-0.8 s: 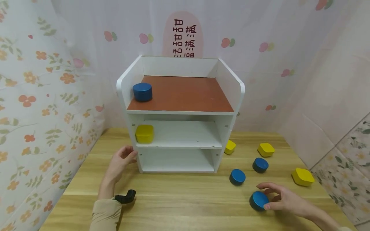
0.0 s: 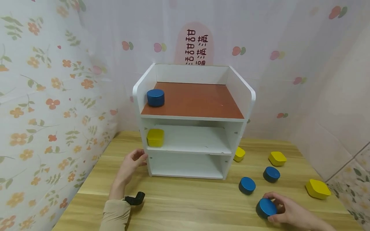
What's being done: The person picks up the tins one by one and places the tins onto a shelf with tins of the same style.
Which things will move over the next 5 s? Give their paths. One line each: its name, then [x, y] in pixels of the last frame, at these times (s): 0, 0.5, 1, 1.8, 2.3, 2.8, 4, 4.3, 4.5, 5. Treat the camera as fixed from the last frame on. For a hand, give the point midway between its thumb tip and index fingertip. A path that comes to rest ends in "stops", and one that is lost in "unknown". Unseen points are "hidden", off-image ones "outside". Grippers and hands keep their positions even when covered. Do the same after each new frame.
round blue tin: [266, 208] [257, 198] [242, 178] [209, 136] [187, 112] [182, 99] [181, 98] stops
right hand: [269, 207] [259, 197] [243, 180] [210, 138] [187, 113] [181, 98] [180, 94] [178, 94] [178, 95] [176, 89]

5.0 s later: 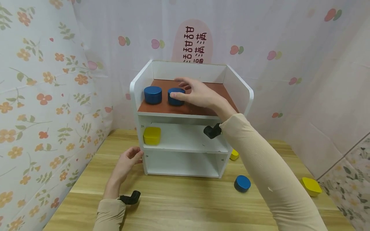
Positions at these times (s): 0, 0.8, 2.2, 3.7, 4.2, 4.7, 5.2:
round blue tin: [242, 184] [242, 184] [242, 184] [242, 184] [243, 181] [244, 180] [246, 175]
right hand: [174, 87] [187, 84] [258, 148] [246, 178] [243, 183] [245, 181] [246, 176]

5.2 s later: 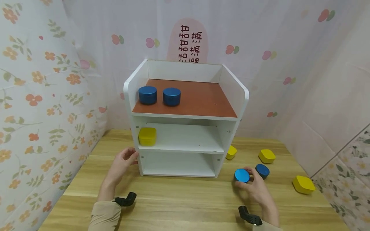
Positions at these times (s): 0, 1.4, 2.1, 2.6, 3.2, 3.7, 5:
round blue tin: [242, 176] [235, 149] [221, 128] [205, 108] [200, 97] stops
right hand: [242, 176] [236, 150] [220, 129] [205, 109] [199, 96] [197, 95] [197, 87]

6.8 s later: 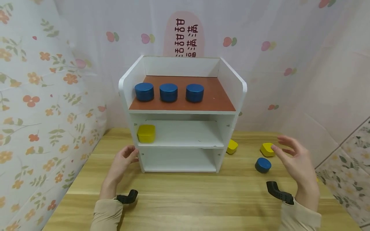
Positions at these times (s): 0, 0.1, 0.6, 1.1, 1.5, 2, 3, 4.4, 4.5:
round blue tin: [263, 166] [263, 166] [263, 166] [263, 166] [263, 165] [263, 165] [265, 158] [252, 148] [251, 148]
right hand: [276, 143] [276, 145] [272, 154] [269, 159] [266, 162] [265, 164] [268, 157] [255, 146] [254, 146]

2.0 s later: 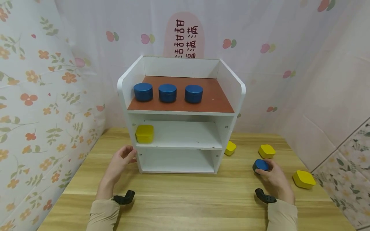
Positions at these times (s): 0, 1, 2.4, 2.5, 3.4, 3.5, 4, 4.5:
round blue tin: [261, 167] [263, 159] [251, 148] [250, 148] [222, 143] [221, 140] [221, 120] [221, 104]
right hand: [263, 165] [266, 158] [254, 148] [252, 148] [223, 144] [222, 140] [223, 122] [221, 103]

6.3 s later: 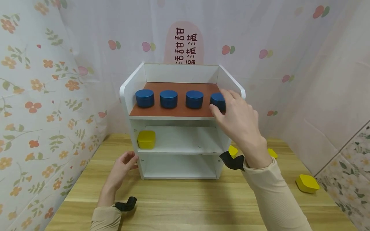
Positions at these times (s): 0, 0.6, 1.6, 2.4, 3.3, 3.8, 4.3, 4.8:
right hand: [218, 98] [236, 106] [265, 137] [248, 148] [234, 150] stops

